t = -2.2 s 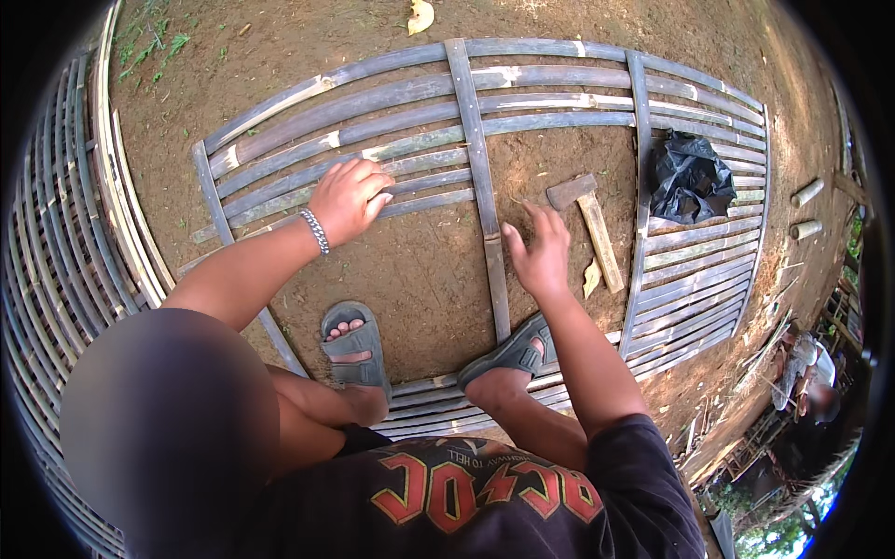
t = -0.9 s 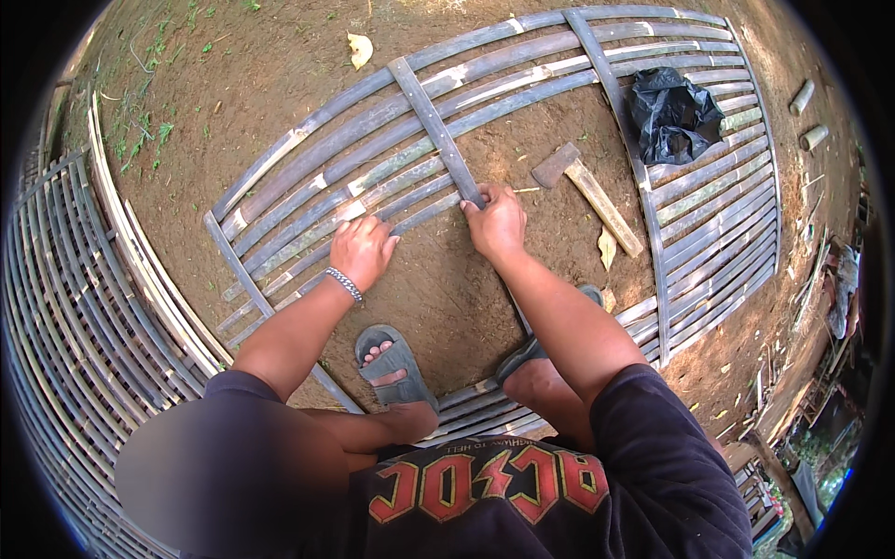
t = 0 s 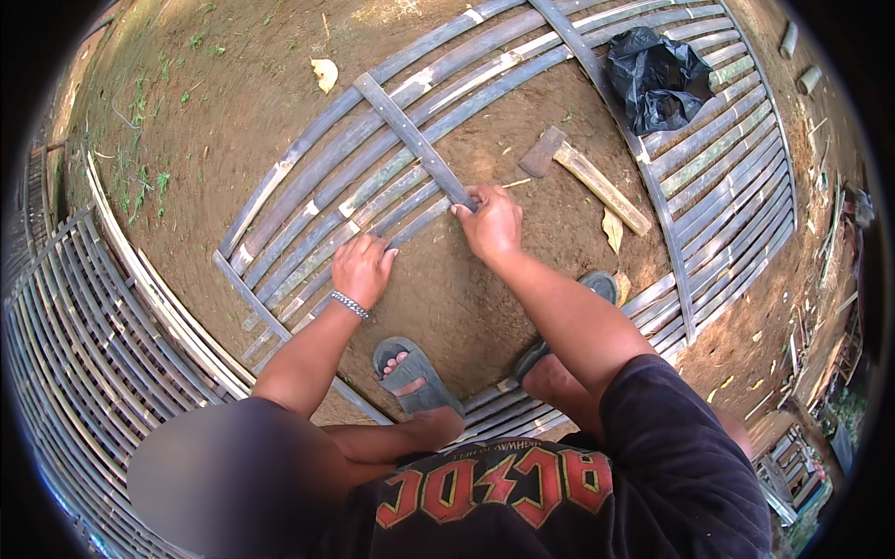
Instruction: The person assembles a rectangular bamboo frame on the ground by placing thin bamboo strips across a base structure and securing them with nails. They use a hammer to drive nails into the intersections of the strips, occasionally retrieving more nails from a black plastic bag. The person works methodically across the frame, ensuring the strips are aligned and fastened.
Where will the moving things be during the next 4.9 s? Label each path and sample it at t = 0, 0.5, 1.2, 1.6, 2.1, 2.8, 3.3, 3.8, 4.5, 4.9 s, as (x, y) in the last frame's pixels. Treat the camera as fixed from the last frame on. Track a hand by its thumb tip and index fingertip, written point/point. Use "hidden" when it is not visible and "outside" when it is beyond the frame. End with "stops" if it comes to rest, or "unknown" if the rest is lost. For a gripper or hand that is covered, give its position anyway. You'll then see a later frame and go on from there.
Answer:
thin bamboo strip: (340, 285) (341, 283) (339, 285) (339, 284) (366, 257) (348, 283) stops
small metal nail: hidden hidden hidden hidden hidden hidden (666, 72) (650, 76) (489, 235) (456, 206)
left hand: (392, 252)/(385, 243) (394, 256)/(384, 236) (392, 251)/(387, 241) (394, 253)/(386, 237) (379, 250)/(370, 235) (415, 258)/(407, 245) (429, 254)/(423, 243) (447, 259)/(441, 248) (487, 233)/(486, 231) (452, 210)/(446, 207)
right hand: (457, 210)/(468, 197) (537, 247)/(530, 218) (466, 218)/(466, 202) (538, 179)/(543, 171) (672, 86)/(662, 81) (642, 78)/(644, 75) (651, 77)/(654, 77) (641, 79)/(648, 81) (493, 244)/(495, 209) (501, 231)/(507, 192)

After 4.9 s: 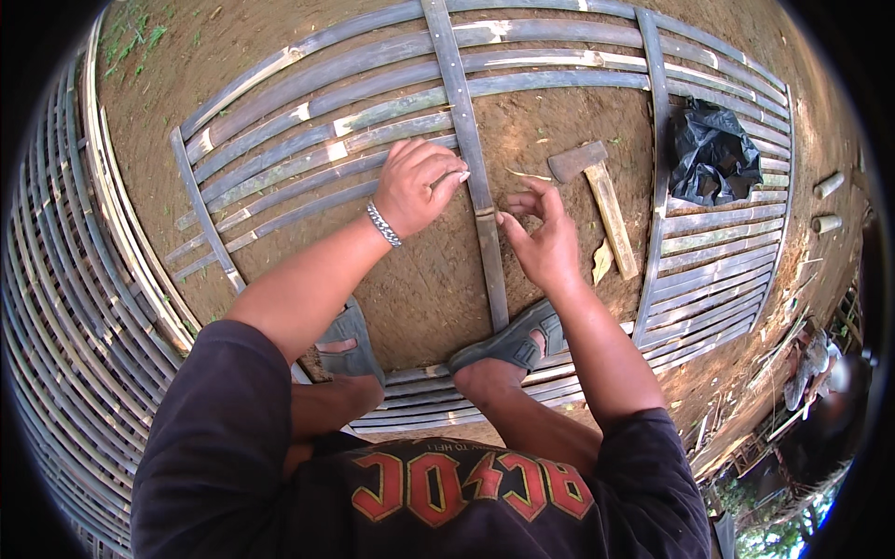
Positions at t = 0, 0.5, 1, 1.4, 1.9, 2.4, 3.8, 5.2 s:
wooden-handled hatchet: (604, 197) (604, 197) (604, 197) (604, 196) (548, 228) (515, 216) (531, 219) (519, 256)
left hand: (460, 175)/(456, 169) (466, 170)/(464, 165) (463, 169)/(464, 166) (467, 170)/(465, 167) (470, 170)/(467, 167) (466, 172)/(468, 168) (470, 172)/(465, 170) (521, 106)/(524, 75)
right hand: (500, 219)/(523, 182) (488, 229)/(506, 197) (528, 223)/(546, 199) (614, 248)/(629, 223) (542, 265)/(550, 244) (529, 259)/(535, 243) (540, 257)/(545, 246) (543, 270)/(542, 249)

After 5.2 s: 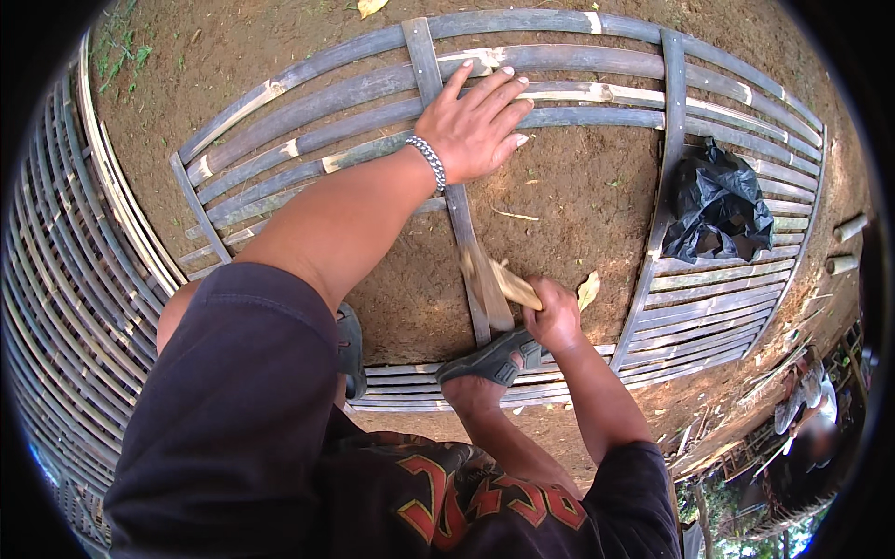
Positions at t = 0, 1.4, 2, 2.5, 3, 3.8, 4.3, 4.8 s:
wooden-handled hatchet: (502, 284) (492, 291) (491, 245) (495, 323) (508, 262) (625, 191) (598, 219) (598, 219)
thin bamboo strip: (240, 246) (240, 246) (240, 246) (240, 246) (240, 246) (240, 246) (288, 229) (266, 243)
left hand: (517, 136)/(524, 100) (512, 129)/(522, 100) (511, 131)/(522, 102) (509, 130)/(521, 100) (512, 126)/(526, 95) (177, 216)/(164, 212) (226, 245)/(217, 255) (216, 227)/(203, 213)
right hand: (526, 296)/(526, 278) (521, 288)/(521, 271) (525, 288)/(524, 270) (517, 288)/(519, 276) (547, 288)/(553, 278) (606, 252)/(633, 234) (487, 220)/(495, 177) (456, 236)/(458, 195)

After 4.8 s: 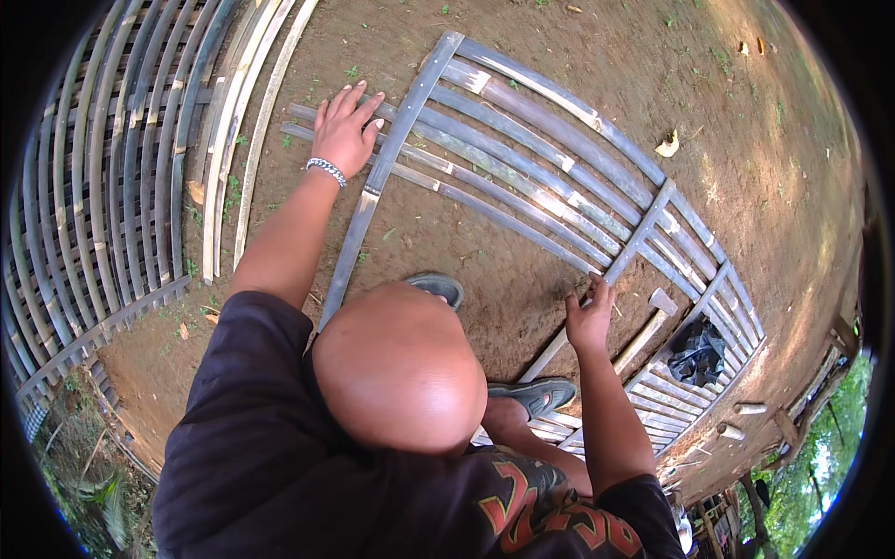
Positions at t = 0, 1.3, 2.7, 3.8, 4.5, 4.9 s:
left hand: (373, 120)/(373, 95) (350, 147)/(342, 114) unknown
right hand: (572, 298)/(592, 275) (550, 304)/(570, 280) (556, 317)/(588, 295) (678, 342)/(677, 342) (687, 345)/(685, 348) (693, 349)/(693, 352)

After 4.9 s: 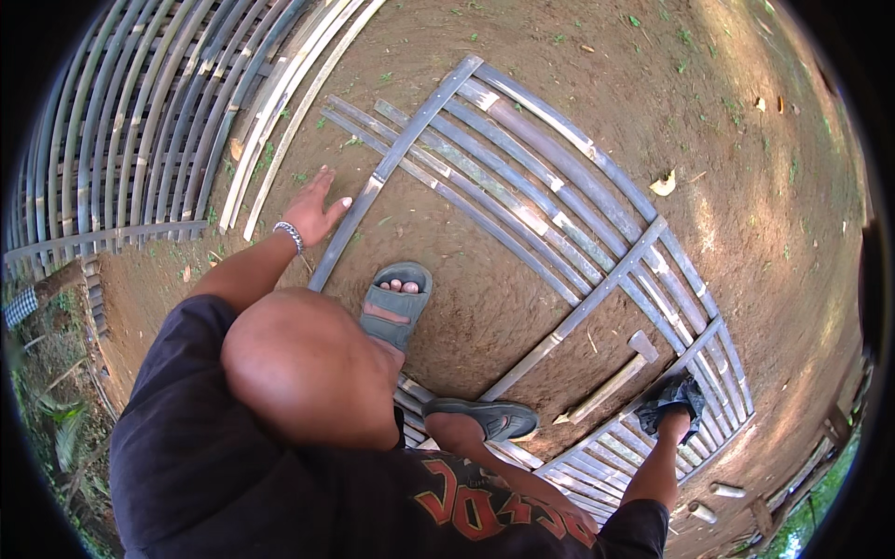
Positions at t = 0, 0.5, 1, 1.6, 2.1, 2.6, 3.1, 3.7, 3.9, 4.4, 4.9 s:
wooden-handled hatchet: (615, 382) (615, 382) (615, 382) (615, 382) (615, 382) (615, 382) (618, 374) (622, 354) (587, 248) (448, 162) (432, 138)
small metal nail: hidden (584, 306) (473, 264) (402, 129) (396, 120) (392, 121) (392, 119) (409, 128) (414, 127) stops
left hand: (344, 200)/(329, 170) (454, 243)/(461, 227) (462, 271)/(477, 257) (402, 132)/(399, 133) (398, 119)/(392, 120) (393, 121)/(389, 122) (396, 117)/(390, 120) (406, 130)/(404, 126) (411, 131)/(409, 126) stops
right hand: (672, 407)/(672, 411) (585, 308)/(586, 303) (468, 268)/(469, 265) (560, 340)/(568, 328) (551, 348)/(557, 334) (611, 403)/(624, 410) (595, 395)/(614, 400) (608, 373)/(614, 374) (581, 305)/(593, 292) (475, 237)/(483, 216) (470, 200)/(476, 174)

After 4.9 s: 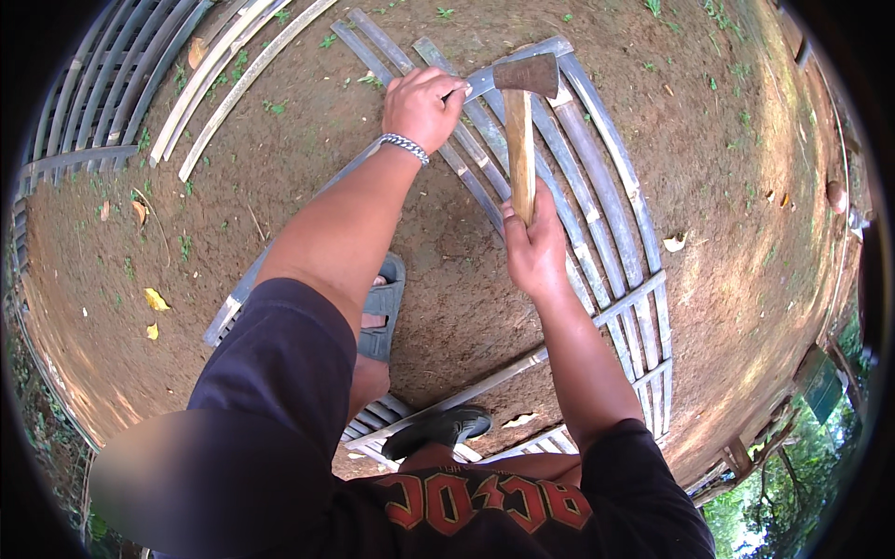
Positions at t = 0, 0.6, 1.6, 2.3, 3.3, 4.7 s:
wooden-handled hatchet: (520, 130) (510, 132) (497, 124) (506, 115) (495, 120) (572, 135)
right hand: (511, 208)/(525, 178) (510, 209)/(530, 169) (511, 196)/(525, 157) (512, 196)/(527, 154) (504, 195)/(520, 148) (511, 186)/(533, 156)

